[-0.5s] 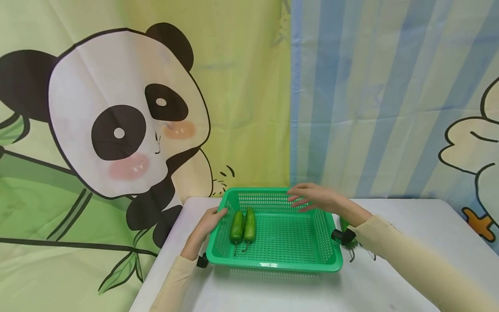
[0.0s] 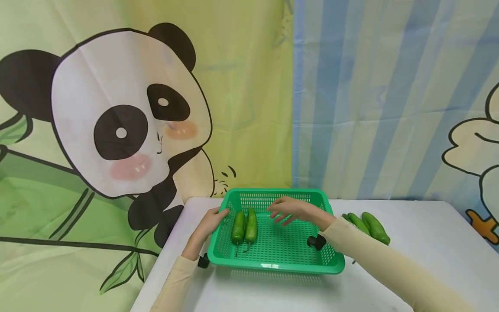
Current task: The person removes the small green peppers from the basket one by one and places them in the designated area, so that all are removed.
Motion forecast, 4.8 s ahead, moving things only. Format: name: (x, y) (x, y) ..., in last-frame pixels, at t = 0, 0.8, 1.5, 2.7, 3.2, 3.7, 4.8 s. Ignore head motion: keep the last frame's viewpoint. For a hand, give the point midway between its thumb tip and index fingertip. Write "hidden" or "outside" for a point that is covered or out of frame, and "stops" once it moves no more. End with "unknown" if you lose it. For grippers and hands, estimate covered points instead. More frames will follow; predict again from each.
small green pepper: (251, 227) (251, 227) (250, 228) (260, 223) (273, 220) (290, 211) (356, 206)
right hand: (267, 210) (255, 221) (249, 223) (257, 222) (271, 219) (287, 210) (354, 205)

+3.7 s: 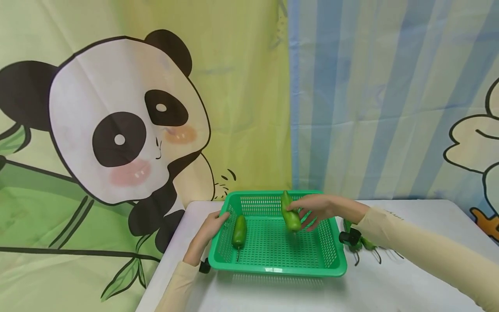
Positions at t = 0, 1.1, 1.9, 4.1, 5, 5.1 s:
small green pepper: (290, 213) (355, 206) (393, 226) (385, 225) stops
right hand: (287, 212) (355, 206) (395, 226) unknown

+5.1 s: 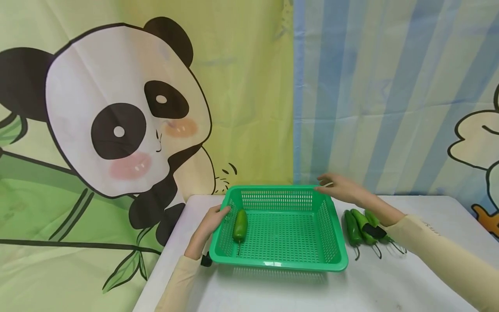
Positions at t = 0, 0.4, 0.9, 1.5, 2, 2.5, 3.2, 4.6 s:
small green pepper: (240, 225) (240, 225) (240, 225) (240, 225) (239, 227) (238, 227) (243, 225) (259, 216)
right hand: (315, 184) (292, 197) (267, 217) (243, 223) (239, 223) (239, 224) (242, 223) (256, 215)

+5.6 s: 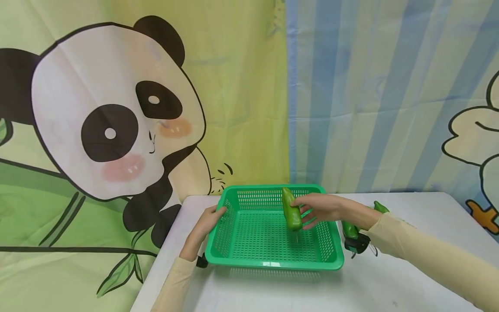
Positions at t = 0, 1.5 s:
small green pepper: (292, 211) (378, 204)
right hand: (291, 209) (379, 202)

